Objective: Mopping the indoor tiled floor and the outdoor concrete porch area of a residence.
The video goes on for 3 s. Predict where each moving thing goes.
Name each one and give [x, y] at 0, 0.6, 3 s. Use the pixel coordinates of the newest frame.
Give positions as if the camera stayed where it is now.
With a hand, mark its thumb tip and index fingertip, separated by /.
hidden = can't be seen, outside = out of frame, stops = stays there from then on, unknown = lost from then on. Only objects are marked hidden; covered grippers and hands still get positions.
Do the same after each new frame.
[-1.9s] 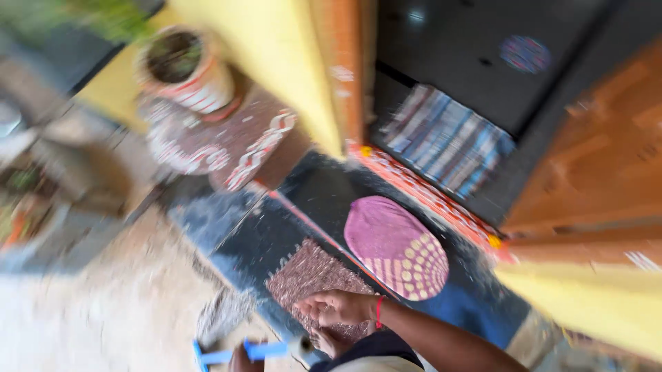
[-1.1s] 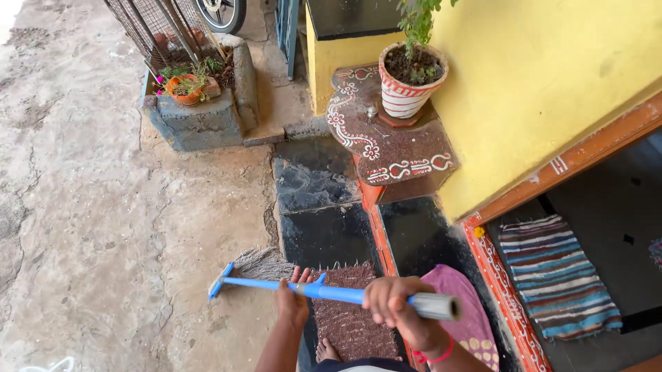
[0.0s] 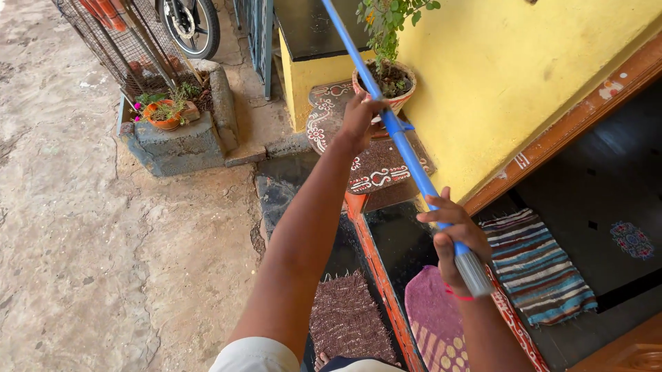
blue-handled string mop: [370, 85] [377, 124] outside
left hand: [382, 103]/[376, 91] [406, 153]/[397, 147] [223, 150]/[221, 155]
right hand: [436, 242]/[436, 239] [467, 267]/[461, 268] outside

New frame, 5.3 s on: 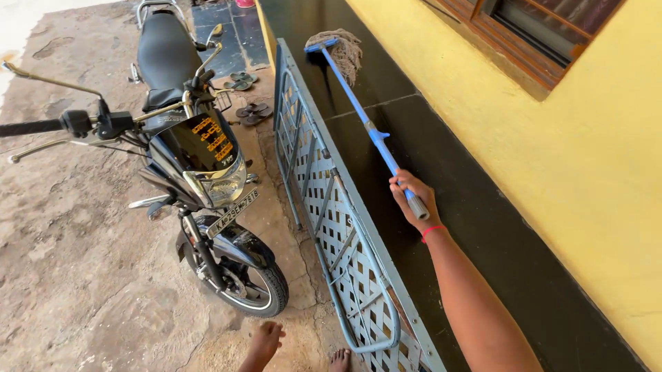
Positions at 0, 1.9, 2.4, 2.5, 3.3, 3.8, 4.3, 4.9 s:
blue-handled string mop: [362, 114] outside [452, 198] [413, 160] [490, 284] [522, 305] [398, 180] [317, 71]
left hand: [281, 324]/[281, 327] outside [371, 320]/[365, 304] [335, 342]/[330, 329] [476, 321]/[469, 279] [535, 362]/[535, 331] [301, 314]/[295, 298] [264, 266]/[264, 258]

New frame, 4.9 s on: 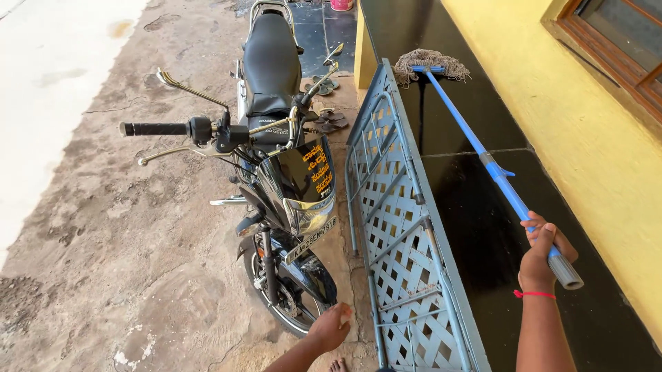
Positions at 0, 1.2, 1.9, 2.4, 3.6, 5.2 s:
blue-handled string mop: [472, 136] outside [480, 105] [518, 193] [341, 210] outside
left hand: [347, 323]/[347, 313] [368, 203]/[367, 200] [370, 225]/[372, 220] [395, 258]/[402, 242] [184, 315]/[207, 334] unknown
right hand: [547, 224]/[534, 235] [416, 29]/[420, 31] [541, 199]/[540, 200] outside [390, 164]/[370, 169] outside

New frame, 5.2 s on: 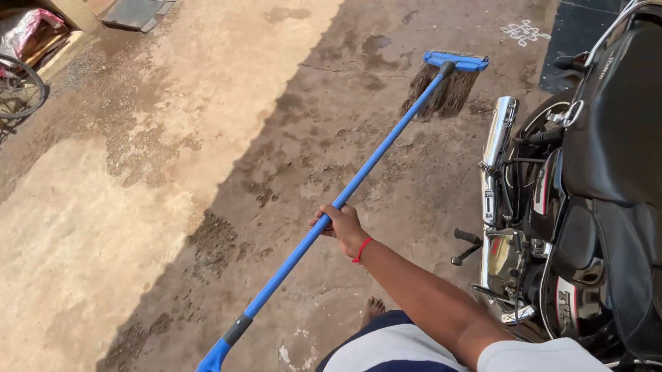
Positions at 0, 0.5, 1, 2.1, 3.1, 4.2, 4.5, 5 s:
blue-handled string mop: [321, 225] [343, 86] outside outside outside outside outside outside
right hand: [326, 204]/[324, 212] [355, 74]/[351, 79] outside outside outside outside outside outside

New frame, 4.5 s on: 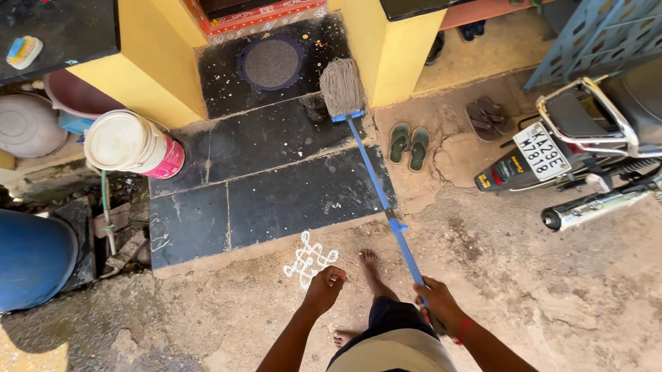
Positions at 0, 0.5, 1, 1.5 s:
blue-handled string mop: [375, 182] [391, 214] [393, 215] [332, 176]
left hand: [342, 278]/[344, 276] [361, 283]/[361, 282] [329, 292]/[331, 289] [328, 360]/[330, 357]
right hand: [415, 285]/[412, 286] [464, 332]/[464, 326] [467, 317]/[469, 321] [366, 240]/[370, 241]

